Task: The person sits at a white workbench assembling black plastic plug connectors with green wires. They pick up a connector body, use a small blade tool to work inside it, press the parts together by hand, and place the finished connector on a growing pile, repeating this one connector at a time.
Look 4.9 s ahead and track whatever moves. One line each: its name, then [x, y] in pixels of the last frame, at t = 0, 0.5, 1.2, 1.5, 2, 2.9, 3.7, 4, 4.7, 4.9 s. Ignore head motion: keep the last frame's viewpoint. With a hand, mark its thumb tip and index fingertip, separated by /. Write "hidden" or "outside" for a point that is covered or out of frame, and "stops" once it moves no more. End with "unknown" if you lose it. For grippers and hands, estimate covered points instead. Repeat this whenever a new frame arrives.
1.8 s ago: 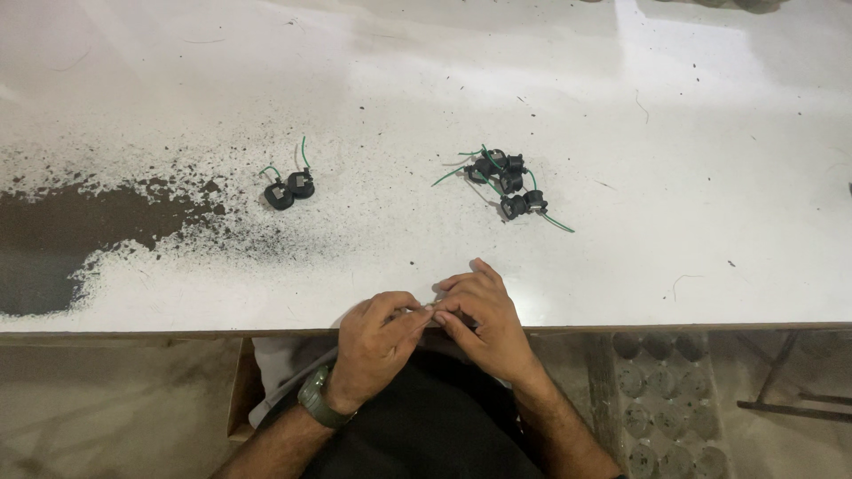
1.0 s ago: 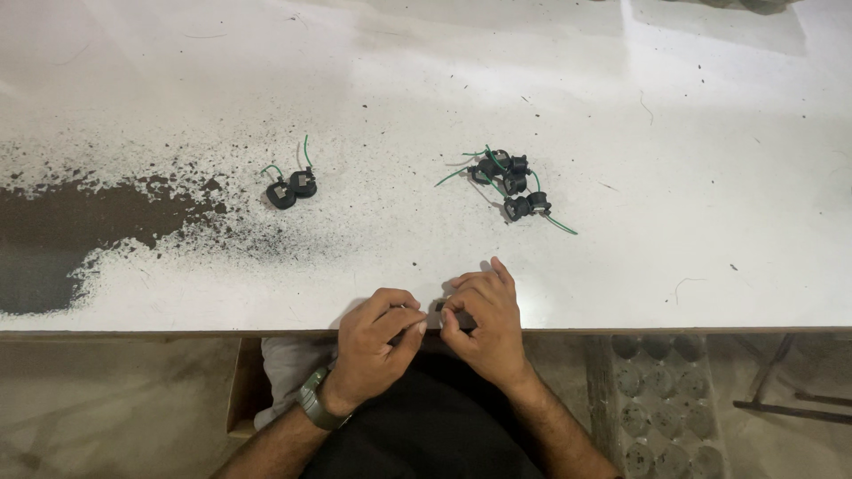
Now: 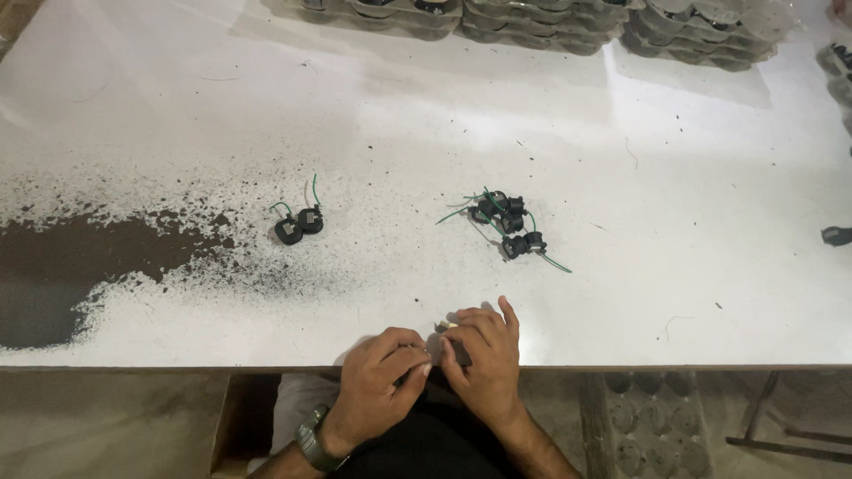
small blade tool with cream handle: [445, 327] [446, 322] [465, 343] [464, 343] [456, 316] [472, 287] [462, 280] [457, 279] [464, 289] [463, 293]
black connector with green wire: [310, 221] [310, 221] [310, 221] [310, 221] [310, 221] [310, 221] [434, 320] [433, 321] [443, 327] [443, 330]
left hand: [428, 363]/[427, 355] [442, 351]/[444, 343] [460, 369]/[463, 358] [455, 370]/[458, 360] [439, 343]/[438, 338] [331, 239]/[311, 201] [440, 306]/[432, 277] [441, 303]/[432, 285] [434, 296]/[432, 292] [446, 294]/[438, 293]
right hand: [442, 343]/[448, 336] [441, 340]/[447, 330] [456, 360]/[464, 351] [454, 359]/[462, 352] [447, 335]/[456, 327] [470, 291]/[474, 281] [463, 301]/[455, 285] [437, 316]/[448, 284] [442, 318]/[455, 295] [442, 320]/[454, 297]

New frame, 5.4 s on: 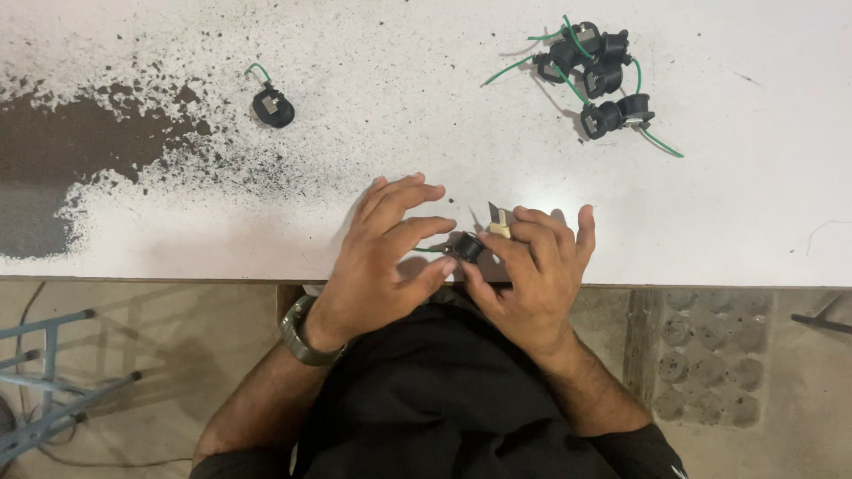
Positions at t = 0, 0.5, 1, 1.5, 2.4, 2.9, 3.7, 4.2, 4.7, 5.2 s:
small blade tool with cream handle: [499, 225] [493, 230] [499, 226] [500, 228] [499, 232] [505, 231] [478, 273] [480, 281] stops
left hand: [451, 268]/[449, 233] [448, 263]/[450, 250] [446, 260]/[446, 246] [443, 261]/[442, 250] [462, 271]/[463, 255] [451, 258]/[449, 250] [446, 261]/[438, 252] [445, 265]/[440, 258] stops
right hand: [464, 261]/[485, 237] [459, 267]/[479, 243] [463, 262]/[484, 238] [462, 262]/[485, 240] [466, 268]/[485, 243] [468, 266]/[491, 243] [473, 275]/[489, 264] [472, 275]/[478, 271] [471, 275]/[475, 274] [477, 279]/[483, 275]

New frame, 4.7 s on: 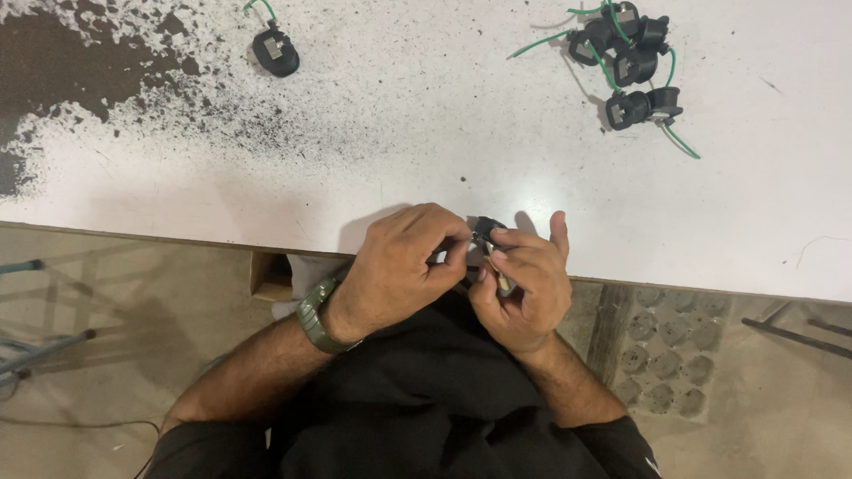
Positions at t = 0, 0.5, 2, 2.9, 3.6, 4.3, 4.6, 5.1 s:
small blade tool with cream handle: [498, 273] [502, 268] [664, 212] [510, 222] [514, 256] [518, 233] [511, 234] [515, 243]
black connector with green wire: [487, 233] [485, 232] [680, 176] stops
black connector with green wire: [276, 53] [276, 53] [292, 74] [460, 230] [469, 248] [473, 239] [477, 246] [480, 250]
left hand: [463, 246]/[459, 239] [464, 253]/[460, 243] [322, 88]/[281, 67] [478, 268]/[451, 227] [478, 290]/[481, 244] [489, 269]/[478, 248] [481, 273]/[479, 252] [472, 288]/[471, 266]
right hand: [486, 260]/[495, 259] [493, 264]/[503, 260] [648, 236]/[653, 233] [483, 265]/[492, 236] [488, 285]/[493, 277] [480, 283]/[500, 242] [470, 276]/[492, 246] [470, 281]/[496, 254]

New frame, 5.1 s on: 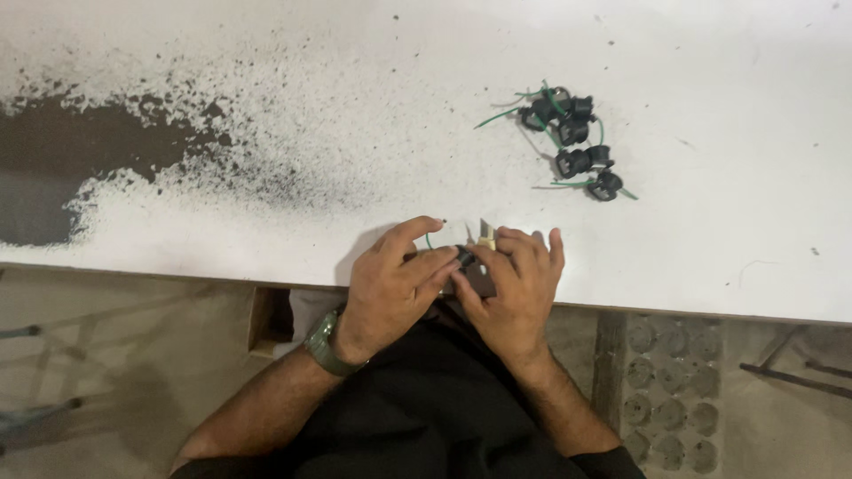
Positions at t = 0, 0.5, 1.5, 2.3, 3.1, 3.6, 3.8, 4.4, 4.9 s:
small blade tool with cream handle: [487, 238] [498, 228] [487, 262] [486, 256] [500, 252] [502, 256] [503, 255] [501, 256] [501, 290]
black connector with green wire: [463, 257] [471, 246] [459, 286] [459, 278] [477, 270] [477, 275] [478, 274] [474, 274] [475, 267]
left hand: [454, 271]/[452, 252] [452, 257]/[453, 241] [449, 305]/[450, 283] [441, 295]/[446, 274] [466, 277]/[468, 266] [472, 274]/[465, 267] [463, 274]/[461, 268] [448, 279]/[446, 270] [455, 277]/[447, 271]
right hand: [454, 273]/[472, 246] [460, 263]/[481, 235] [457, 296]/[473, 272] [453, 290]/[475, 264] [467, 284]/[489, 260] [469, 291]/[488, 266] [472, 287]/[491, 264] [468, 288]/[488, 265] [492, 294]/[511, 285]

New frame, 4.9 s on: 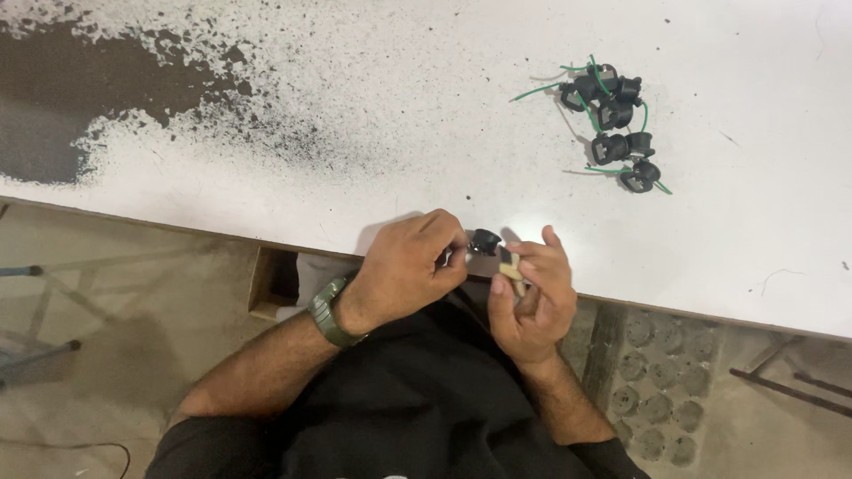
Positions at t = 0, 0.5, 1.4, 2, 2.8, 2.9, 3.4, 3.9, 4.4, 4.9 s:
small blade tool with cream handle: [510, 270] [495, 283] [492, 283] [491, 283] [524, 213] [520, 213] [523, 214] [525, 215] [746, 233] [775, 239]
black connector with green wire: [485, 242] [481, 243] [479, 244] [478, 244] [498, 233] [501, 235] [501, 236] [483, 239] hidden hidden
bunch of black connectors with green wires: [610, 116] [610, 116] [610, 116] [610, 116] [610, 116] [610, 116] [610, 116] [610, 116] [610, 116] [698, 138]
left hand: [462, 252]/[453, 244] [465, 253]/[456, 248] [463, 255]/[454, 253] [463, 255]/[453, 253] [472, 252]/[466, 242] [470, 248]/[466, 242] [329, 314]/[326, 317] [455, 292]/[450, 229] [642, 206]/[672, 114] [734, 201]/[751, 159]
right hand: [499, 274]/[521, 265] [484, 268]/[488, 263] [480, 271]/[486, 268] [479, 272]/[483, 271] [493, 257]/[511, 223] [493, 248]/[511, 221] [487, 249]/[511, 227] [486, 261]/[516, 230] [727, 244]/[736, 227] [763, 261]/[772, 236]

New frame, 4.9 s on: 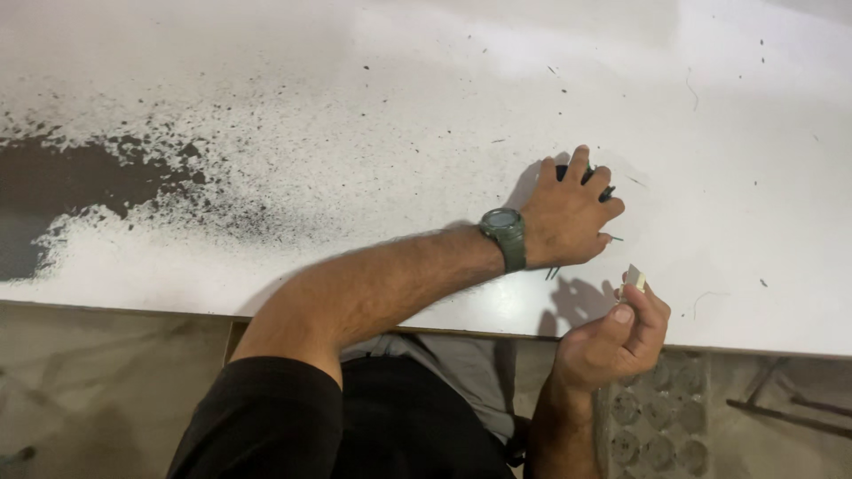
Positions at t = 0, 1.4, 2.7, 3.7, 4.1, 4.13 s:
small blade tool with cream handle: [635, 279] [587, 261] [562, 280] [446, 275] [450, 318] [447, 316]
bunch of black connectors with green wires: [583, 188] [89, 169] stops
black connector with green wire: hidden hidden [371, 293] [426, 294] stops
left hand: [608, 245]/[616, 205] [94, 201]/[17, 184] [373, 299]/[386, 266] [413, 304]/[415, 288] stops
right hand: [629, 302]/[633, 277] [585, 289]/[582, 275] [551, 302]/[551, 289] [431, 310]/[436, 287] [440, 319]/[448, 300] [438, 319]/[444, 301]

